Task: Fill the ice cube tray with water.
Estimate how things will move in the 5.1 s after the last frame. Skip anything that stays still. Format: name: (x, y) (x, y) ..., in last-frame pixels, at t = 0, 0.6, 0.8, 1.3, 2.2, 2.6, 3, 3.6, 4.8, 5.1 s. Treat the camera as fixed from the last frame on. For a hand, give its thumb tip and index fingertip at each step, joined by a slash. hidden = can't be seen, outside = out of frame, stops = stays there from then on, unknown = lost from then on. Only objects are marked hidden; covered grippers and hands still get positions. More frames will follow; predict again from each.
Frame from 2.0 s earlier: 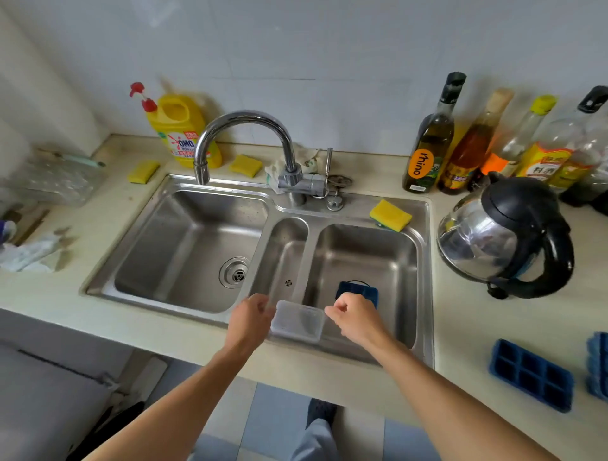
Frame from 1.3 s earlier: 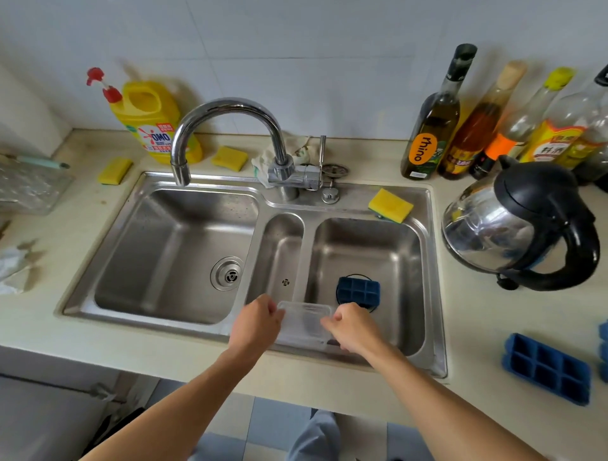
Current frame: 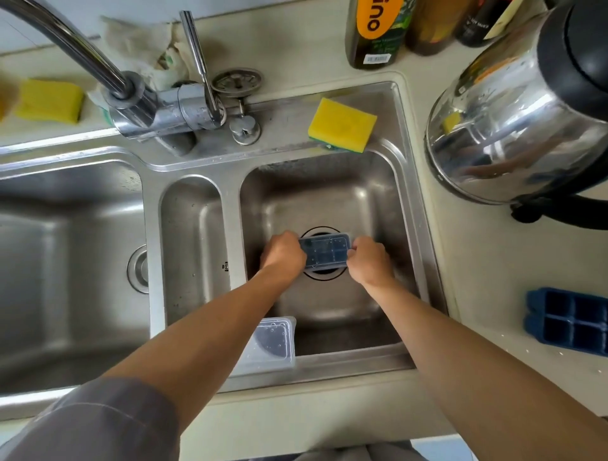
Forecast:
blue ice cube tray: (324, 252) (324, 253) (324, 249) (357, 287) (389, 143) (395, 181) (425, 211) (431, 0) (412, 102) outside
clear plastic tray lid: (324, 250) (324, 252) (324, 248) (360, 291) (396, 143) (408, 185) (452, 223) outside (455, 90) outside
left hand: (296, 250)/(299, 249) (304, 240)/(298, 248) (297, 207)/(292, 229) (318, 219)/(322, 255) (353, 14)/(344, 121) (374, 71)/(353, 144) (450, 78)/(371, 158) unknown
right hand: (355, 251)/(350, 255) (351, 254)/(347, 256) (354, 254)/(347, 261) (379, 237)/(422, 281) (470, 49)/(419, 177) outside/(420, 139) outside/(482, 123) (449, 127)/(403, 5) (428, 184)/(397, 105) outside

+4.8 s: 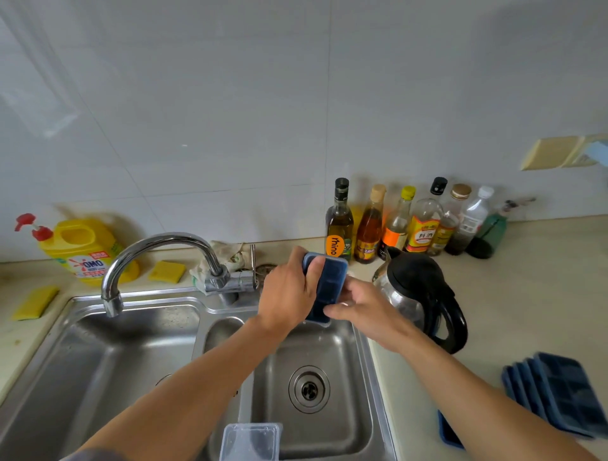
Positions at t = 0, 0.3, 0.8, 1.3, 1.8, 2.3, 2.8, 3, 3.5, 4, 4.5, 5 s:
blue ice cube tray: (325, 288) (389, 299) (558, 358) (564, 379) (576, 385) stops
blue ice cube tray: (448, 431) (448, 431) (448, 431) (448, 431) (448, 431) (451, 420) (341, 385) (316, 380) (308, 382) stops
clear plastic tray lid: (325, 287) (395, 299) (575, 360) (581, 381) (585, 386) stops
left hand: (321, 253)/(310, 261) (378, 260)/(379, 276) (558, 356)/(543, 348) (559, 387)/(550, 369) (442, 383)/(434, 382) (431, 419)/(428, 411) (312, 382)/(317, 379) (293, 377)/(297, 376) (288, 386)/(292, 385) (295, 365)/(296, 362) (357, 333)/(363, 339) (345, 329)/(352, 333)
right hand: (324, 309)/(317, 289) (410, 317)/(403, 295) (598, 371)/(597, 373) (603, 399)/(607, 401) (516, 400)/(528, 412) (469, 422)/(481, 416) (360, 388)/(361, 378) (327, 379)/(328, 371) (327, 392)/(316, 379) (353, 353)/(352, 348) (465, 288)/(469, 289) (459, 285)/(445, 316)

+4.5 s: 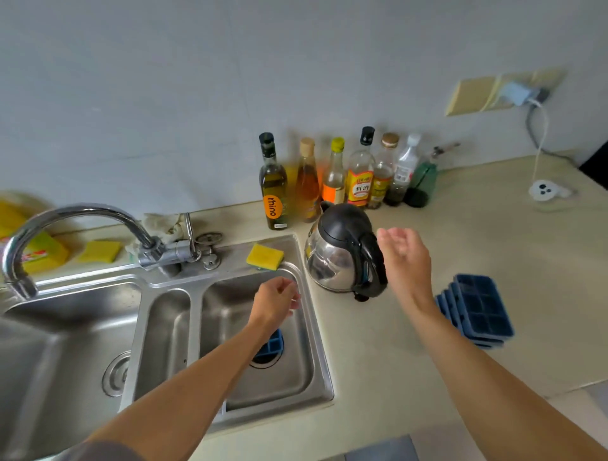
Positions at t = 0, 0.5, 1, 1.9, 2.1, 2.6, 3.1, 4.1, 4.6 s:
steel kettle with black handle: (344, 249) (341, 249) (342, 259) (335, 342) (323, 349) (298, 354) (292, 356) (289, 359) (295, 361)
left hand: (290, 286)/(297, 292) (279, 285)/(287, 288) (290, 286)/(298, 291) (288, 342)/(304, 332) (274, 352)/(292, 345) (250, 365)/(269, 362) (244, 372)/(262, 370) (240, 376)/(258, 380) (247, 378)/(263, 381)
right hand: (379, 230)/(386, 231) (379, 229)/(370, 261) (371, 251)/(363, 285) (374, 329)/(382, 372) (352, 336)/(363, 376) (303, 334)/(326, 371) (290, 327)/(311, 372) (281, 330)/(302, 374) (288, 331)/(310, 378)

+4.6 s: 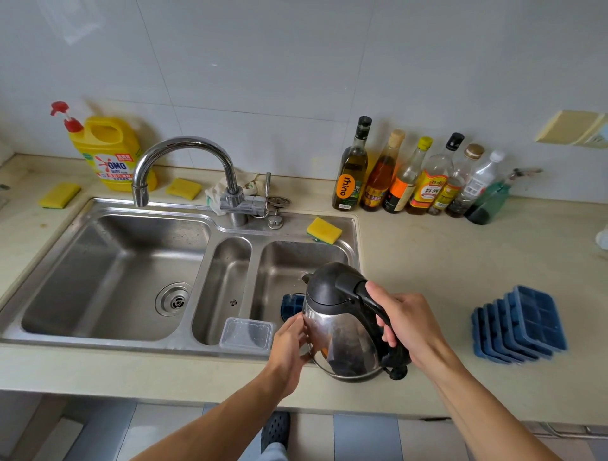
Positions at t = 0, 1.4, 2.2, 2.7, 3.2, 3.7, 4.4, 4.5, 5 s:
steel kettle with black handle: (346, 320) (367, 317) (358, 313) (349, 315) (369, 299) (401, 257) (406, 233) stops
left hand: (304, 321)/(317, 327) (324, 314)/(336, 318) (315, 310)/(326, 315) (308, 314)/(319, 318) (328, 283)/(338, 284) (385, 248)/(385, 236) (352, 237)/(356, 232) (327, 250)/(330, 247) (223, 325)/(219, 328)
right hand: (367, 283)/(381, 324) (395, 277)/(410, 316) (382, 270)/(398, 310) (374, 273)/(389, 314) (413, 267)/(413, 308) (448, 239)/(436, 268) (442, 223)/(452, 229) (412, 226)/(416, 233) (280, 326)/(291, 337)

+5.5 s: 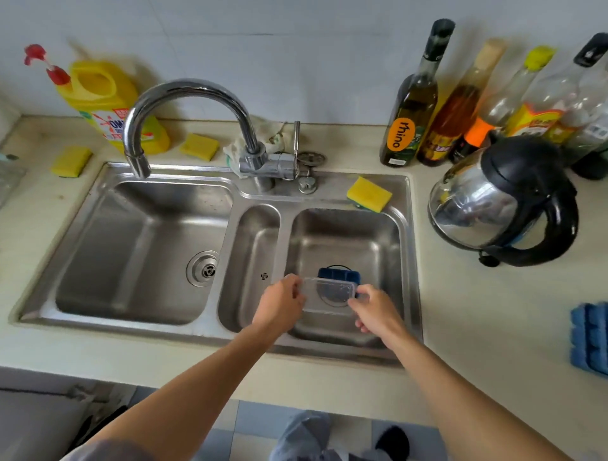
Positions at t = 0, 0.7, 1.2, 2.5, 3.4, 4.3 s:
blue ice cube tray: (338, 278) (338, 278) (340, 279) (406, 268) (405, 235) (373, 194)
clear plastic tray lid: (326, 296) (338, 284) (339, 286) (392, 263) (389, 231) (365, 197)
left hand: (301, 293)/(304, 290) (324, 283)/(321, 271) (316, 281)/(320, 282) (384, 227)/(382, 253) (403, 179)/(382, 194) (368, 155)/(361, 178)
right hand: (349, 299)/(352, 289) (356, 282)/(359, 278) (358, 285)/(356, 292) (413, 220)/(421, 265) (439, 185)/(409, 222) (385, 187)/(380, 199)

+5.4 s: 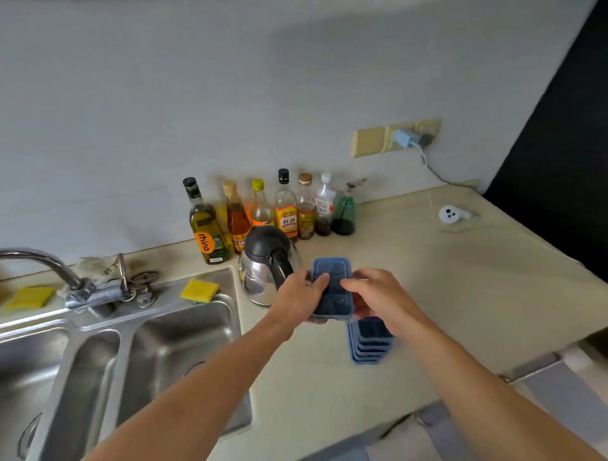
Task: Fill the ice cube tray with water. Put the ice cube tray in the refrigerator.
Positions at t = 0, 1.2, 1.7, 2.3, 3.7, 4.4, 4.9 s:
blue ice cube tray: (373, 328) (372, 339) (448, 317) (588, 293) (592, 254) stops
blue ice cube tray: (333, 289) (373, 307) (452, 286) (594, 262) (601, 241) stops
clear plastic tray lid: (333, 286) (374, 304) (454, 282) (599, 258) outside stops
stack of blue ice cube trays: (369, 346) (370, 346) (443, 324) (580, 301) (568, 271) stops
left hand: (325, 273)/(322, 279) (349, 297)/(363, 316) (431, 278)/(438, 299) (568, 256)/(566, 275) outside outside outside
right hand: (341, 281)/(342, 283) (386, 299)/(366, 319) (468, 282)/(442, 296) outside/(574, 275) outside (605, 322)/outside outside

